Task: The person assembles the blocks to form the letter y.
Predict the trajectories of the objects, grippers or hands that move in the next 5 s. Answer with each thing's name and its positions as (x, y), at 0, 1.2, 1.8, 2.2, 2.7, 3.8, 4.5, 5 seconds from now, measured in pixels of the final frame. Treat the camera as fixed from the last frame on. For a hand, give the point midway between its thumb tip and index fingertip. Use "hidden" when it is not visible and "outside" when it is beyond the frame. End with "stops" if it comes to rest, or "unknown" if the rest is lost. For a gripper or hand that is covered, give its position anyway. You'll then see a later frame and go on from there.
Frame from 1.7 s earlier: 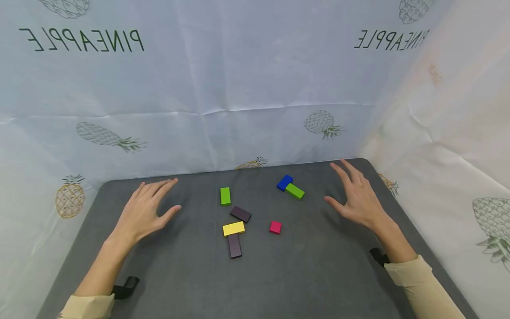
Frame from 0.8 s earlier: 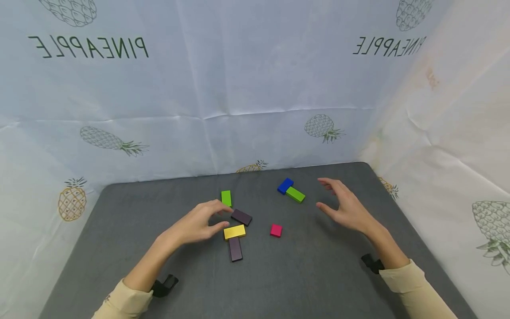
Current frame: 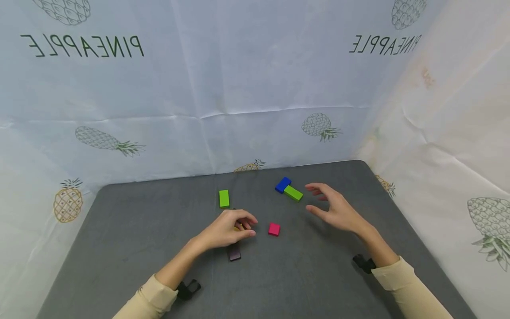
left hand: (255, 233) (274, 232) (267, 233) (269, 235) (272, 236) stops
right hand: (308, 199) (304, 203) (301, 205) (301, 205) (301, 204) (299, 203) (294, 193) (293, 190)

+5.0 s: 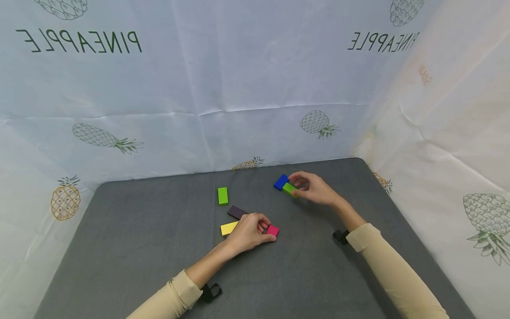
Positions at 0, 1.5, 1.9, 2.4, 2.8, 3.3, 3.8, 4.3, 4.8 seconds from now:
green rectangular block: (292, 191) (292, 192) (292, 192) (287, 195) (284, 207) stops
right hand: (291, 187) (291, 193) (293, 194) (287, 198) (284, 211) stops

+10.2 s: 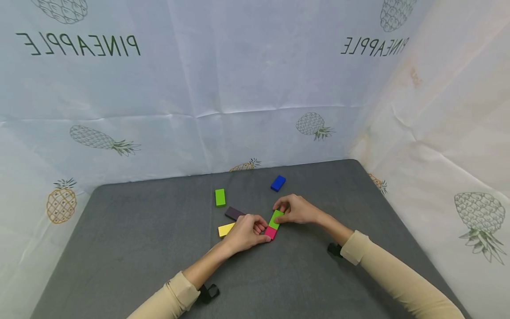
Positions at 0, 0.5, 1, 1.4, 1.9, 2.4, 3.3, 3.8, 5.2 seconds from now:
blue rectangular block: (278, 183) (278, 183) (278, 183) (278, 183) (278, 183) (277, 184) (283, 195) (283, 201) (282, 203)
right hand: (275, 218) (277, 204) (281, 182) (278, 181) (278, 184) (278, 185) (284, 197) (284, 203) (283, 202)

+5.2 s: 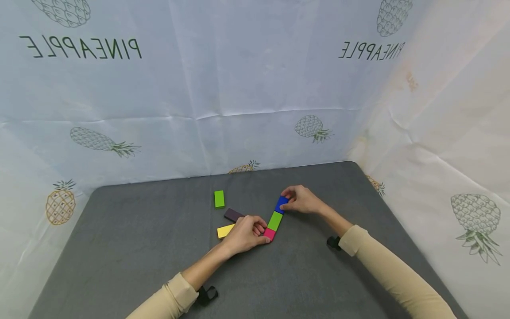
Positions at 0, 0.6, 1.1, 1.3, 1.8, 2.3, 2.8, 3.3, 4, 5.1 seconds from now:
left hand: (269, 237) (269, 238) (268, 238) (269, 238) (269, 238) (269, 237) (251, 222) (231, 215) (213, 201) (215, 202)
right hand: (282, 204) (282, 205) (282, 205) (282, 206) (282, 205) (282, 204) (272, 219) (268, 234) stops

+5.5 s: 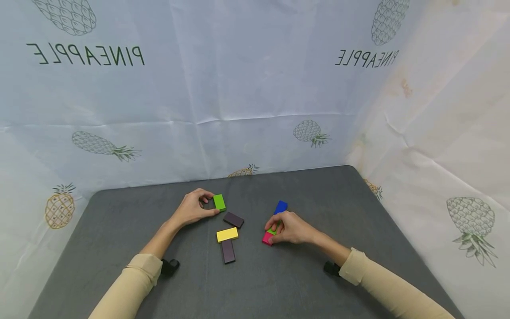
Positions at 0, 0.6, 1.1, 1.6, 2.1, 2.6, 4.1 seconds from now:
green rectangular block: (219, 203) (237, 210) (252, 228) (254, 231) stops
left hand: (214, 205) (232, 214) (247, 231) (249, 234) (251, 235) (255, 231) (257, 233)

